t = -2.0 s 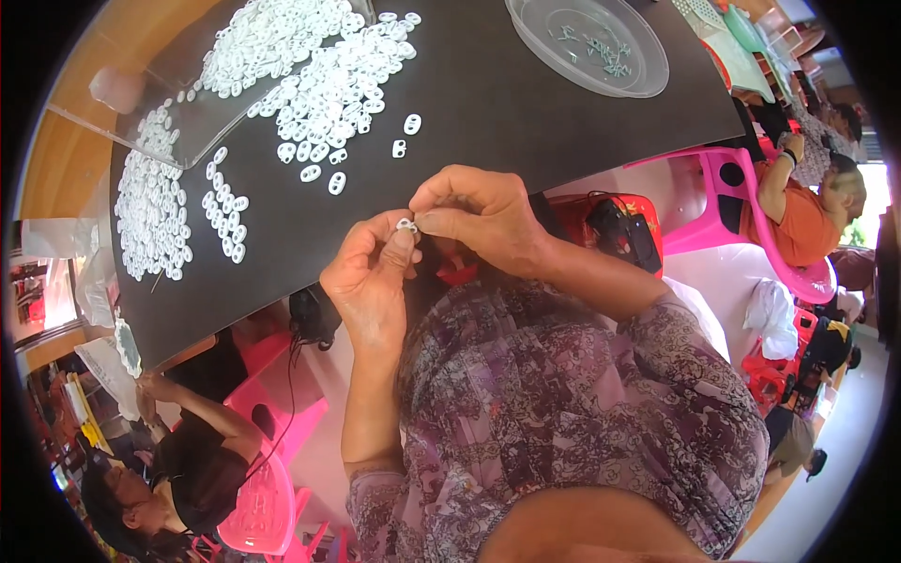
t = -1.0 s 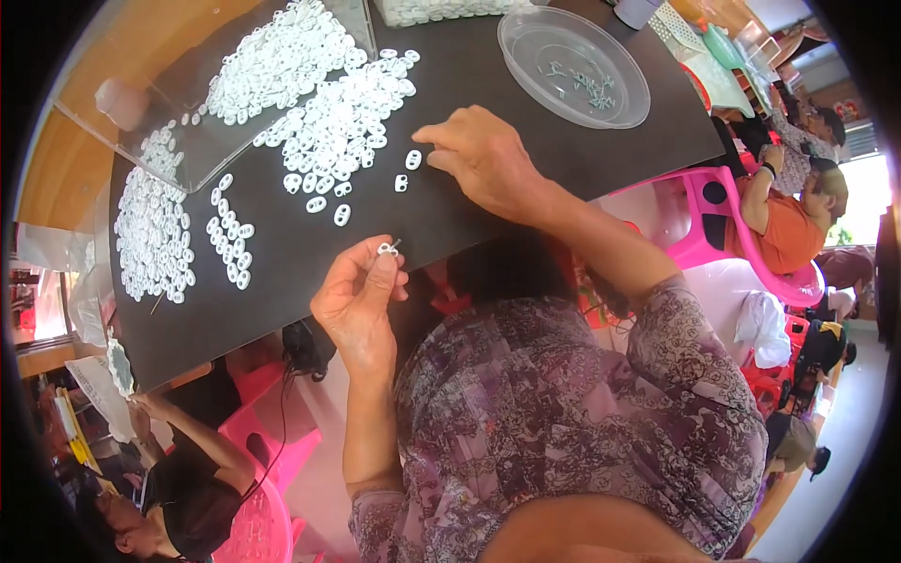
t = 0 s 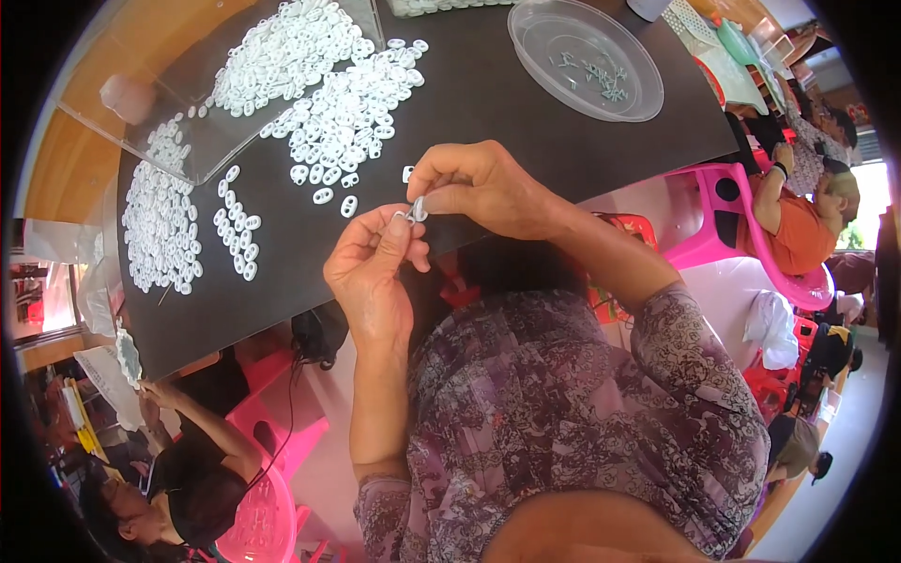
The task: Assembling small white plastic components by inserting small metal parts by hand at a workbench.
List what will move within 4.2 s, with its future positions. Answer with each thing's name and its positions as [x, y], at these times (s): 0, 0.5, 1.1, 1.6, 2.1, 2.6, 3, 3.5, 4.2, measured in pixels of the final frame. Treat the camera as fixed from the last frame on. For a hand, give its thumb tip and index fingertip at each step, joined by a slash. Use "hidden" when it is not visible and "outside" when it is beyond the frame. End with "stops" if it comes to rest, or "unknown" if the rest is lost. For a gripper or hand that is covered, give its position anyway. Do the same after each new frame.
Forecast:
small white two-hole plastic insert: [401, 217] [389, 226] [388, 233] [394, 236] stops
white oval two-hole plastic shell: [418, 208] [410, 207] [404, 206] [396, 210] [394, 211] [394, 224] stops
tiny metal spring: [410, 213] [396, 218] [390, 222] [395, 225] [396, 224] hidden hidden hidden hidden
left hand: [397, 215]/[402, 208] [382, 225]/[389, 218] [382, 230]/[381, 218] [390, 234]/[389, 222] [392, 231]/[392, 221] [392, 232]/[381, 212] [393, 231]/[384, 211] [388, 225]/[382, 206] [392, 232]/[386, 211]
right hand: [429, 204]/[419, 199] [417, 204]/[409, 197] [410, 199]/[394, 199] [402, 202]/[390, 201] [402, 201]/[395, 200] [402, 215]/[397, 216] [408, 218]/[403, 214] [416, 226]/[400, 208] [412, 237]/[402, 211]

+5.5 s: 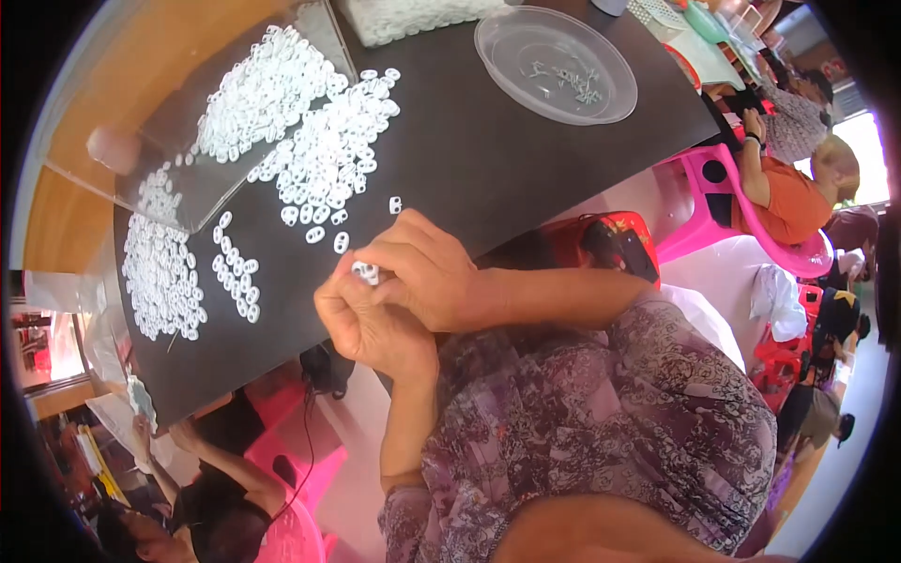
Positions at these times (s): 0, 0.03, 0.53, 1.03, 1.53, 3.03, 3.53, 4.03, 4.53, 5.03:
white oval two-hole plastic shell: [365, 269] [365, 262] [377, 265] [375, 251] hidden hidden hidden hidden hidden hidden
small white two-hole plastic insert: [396, 205] [396, 205] [396, 205] [396, 205] [396, 205] hidden [411, 221] [397, 246] [399, 251] [387, 255]
tiny metal spring: hidden hidden hidden hidden hidden hidden [452, 164] [407, 239] [408, 247] [394, 250]
left hand: [352, 278]/[359, 263] [350, 279]/[358, 264] [358, 281]/[362, 265] [352, 262]/[369, 258] [357, 243]/[352, 228] [431, 216]/[427, 216] [402, 220]/[406, 211] [396, 245]/[394, 238] [397, 251]/[398, 248] [386, 254]/[388, 250]
right hand: [374, 286]/[365, 254] [373, 287]/[364, 254] [378, 273]/[378, 251] [376, 259]/[375, 240] outside [539, 69]/[543, 71] [466, 161]/[462, 154] [422, 236]/[412, 229] [413, 245]/[409, 235] [403, 248]/[400, 241]

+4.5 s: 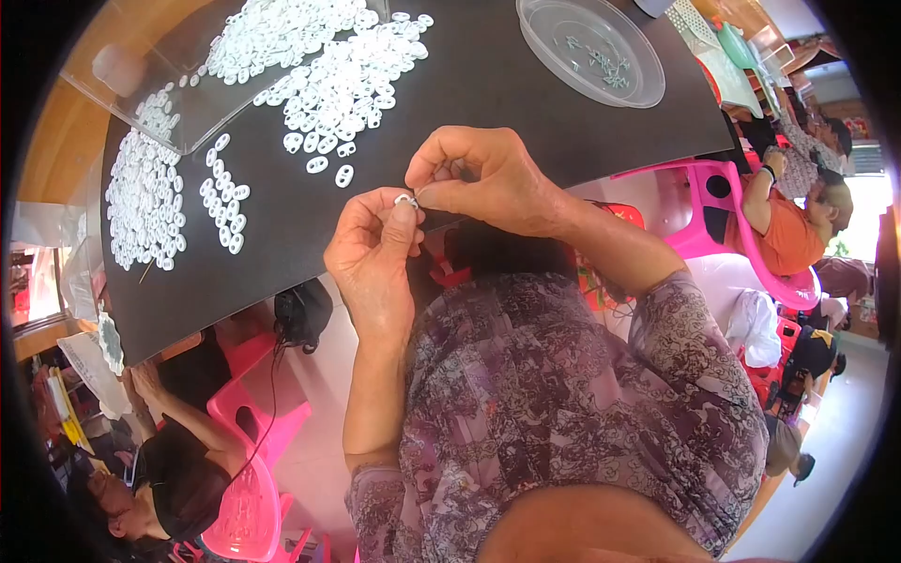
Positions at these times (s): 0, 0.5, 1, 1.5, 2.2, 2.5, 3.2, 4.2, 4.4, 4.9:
small white two-hole plastic insert: [405, 201] [391, 204] [371, 215] [325, 224] [366, 206] [373, 206] [372, 210] [375, 212] [379, 213] [381, 219]
white oval two-hole plastic shell: [343, 176] [343, 176] [343, 176] [345, 177] [389, 171] [384, 179] [375, 191] [375, 199] [380, 200] [383, 205]
tiny metal spring: [417, 197] [400, 200] [378, 210] [333, 214] [371, 194] [377, 195] [376, 201] hidden hidden hidden
left hand: [405, 200]/[405, 198] [392, 202]/[393, 199] [371, 216]/[373, 210] [320, 225]/[320, 215] [361, 206]/[355, 190] [368, 204]/[367, 194] [371, 209]/[369, 199] [365, 207]/[359, 187] [368, 210]/[361, 190] [370, 215]/[363, 191]
right hand: [423, 196]/[420, 185] [411, 198]/[408, 191] [389, 204]/[393, 202] [368, 171]/[354, 170] [403, 172]/[387, 162] [395, 182]/[384, 170] [386, 191]/[379, 180] [391, 217]/[385, 198] [394, 213]/[378, 191] [397, 219]/[389, 199]

